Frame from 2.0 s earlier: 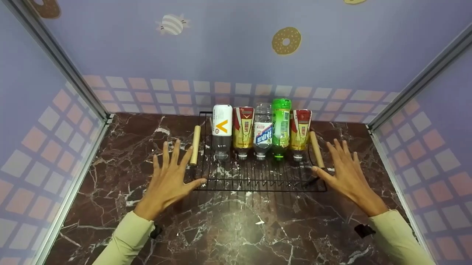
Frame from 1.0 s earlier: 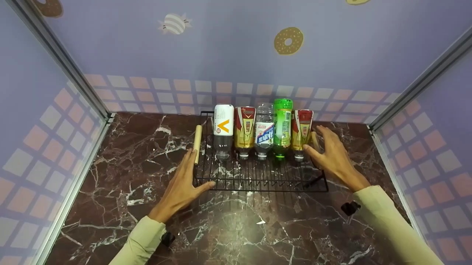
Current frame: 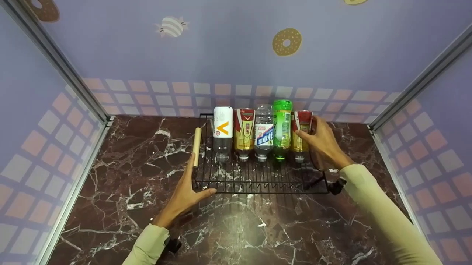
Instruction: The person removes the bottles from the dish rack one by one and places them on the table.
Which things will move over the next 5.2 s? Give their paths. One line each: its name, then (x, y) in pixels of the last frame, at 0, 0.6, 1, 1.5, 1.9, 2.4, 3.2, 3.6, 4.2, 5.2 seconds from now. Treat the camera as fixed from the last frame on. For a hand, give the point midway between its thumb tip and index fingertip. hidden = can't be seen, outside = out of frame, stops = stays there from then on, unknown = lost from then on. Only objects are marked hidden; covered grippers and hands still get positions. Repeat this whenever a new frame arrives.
clear bottle with red and gold label: (302, 132) (301, 132) (301, 132) (301, 132) (305, 131) (305, 133) (300, 142) (294, 146) (285, 153) (272, 166)
left hand: (202, 168) (202, 169) (202, 169) (201, 169) (201, 169) (200, 169) (200, 170) (200, 170) (196, 169) (213, 173)
right hand: (300, 121) (298, 120) (296, 123) (298, 123) (304, 122) (305, 125) (298, 133) (292, 139) (282, 149) (267, 164)

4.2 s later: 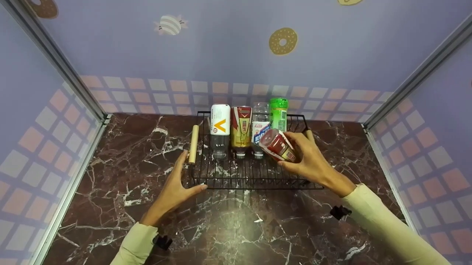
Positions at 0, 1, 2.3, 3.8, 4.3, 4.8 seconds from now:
clear bottle with red and gold label: (281, 149) (269, 162) (257, 172) (253, 178) (243, 169) (228, 157)
left hand: (194, 165) (210, 168) (238, 171) (245, 179) (230, 168) (213, 155)
right hand: (279, 146) (264, 160) (253, 171) (248, 176) (258, 165) (261, 159)

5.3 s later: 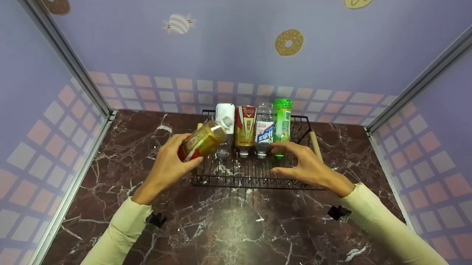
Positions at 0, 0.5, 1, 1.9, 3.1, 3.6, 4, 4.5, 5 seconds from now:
clear bottle with red and gold label: (202, 141) (178, 138) (171, 143) (175, 149) (178, 149) stops
left hand: (195, 145) (171, 142) (168, 146) (175, 152) (177, 149) (176, 147) (173, 148) (170, 156) (181, 166)
right hand: (270, 155) (273, 153) (277, 151) (281, 148) (282, 147) (284, 146) stops

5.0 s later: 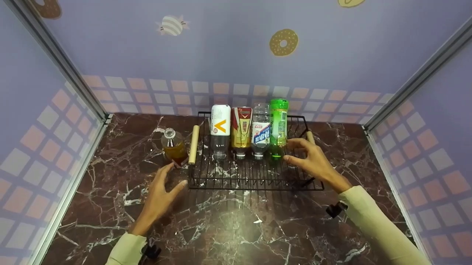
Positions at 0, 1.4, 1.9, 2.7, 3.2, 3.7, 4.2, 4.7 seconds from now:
left hand: (177, 169) (198, 166) stops
right hand: (284, 146) (283, 141) (282, 138) stops

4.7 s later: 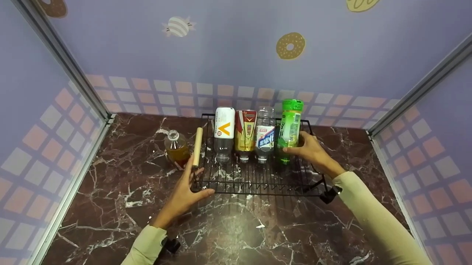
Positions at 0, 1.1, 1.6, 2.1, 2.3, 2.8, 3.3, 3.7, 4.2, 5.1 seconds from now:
green plastic bottle: (289, 130) (303, 138) (305, 139) (301, 140) (298, 142) (293, 146) (287, 148) (281, 150) (275, 153) (266, 163)
left hand: (200, 169) (200, 169) (201, 169) (200, 168) (200, 168) (199, 168) (197, 169) (198, 167) (204, 167) (217, 161)
right hand: (284, 140) (297, 146) (299, 151) (298, 152) (299, 150) (293, 158) (291, 161) (288, 161) (285, 164) (279, 169)

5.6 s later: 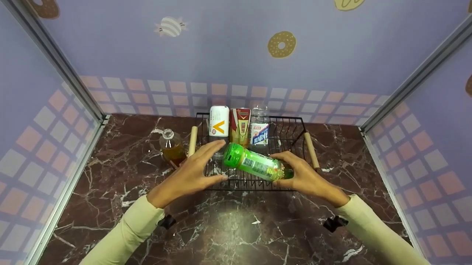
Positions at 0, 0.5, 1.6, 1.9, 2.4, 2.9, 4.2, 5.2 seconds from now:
green plastic bottle: (257, 164) (254, 170) (251, 178) (251, 180) (248, 182) (243, 179) (198, 163) (169, 167)
left hand: (223, 157) (231, 161) (240, 176) (240, 179) (240, 182) (232, 179) (192, 166) (168, 168)
right hand: (270, 167) (267, 171) (262, 175) (259, 177) (254, 179) (258, 174) (270, 160) (276, 155)

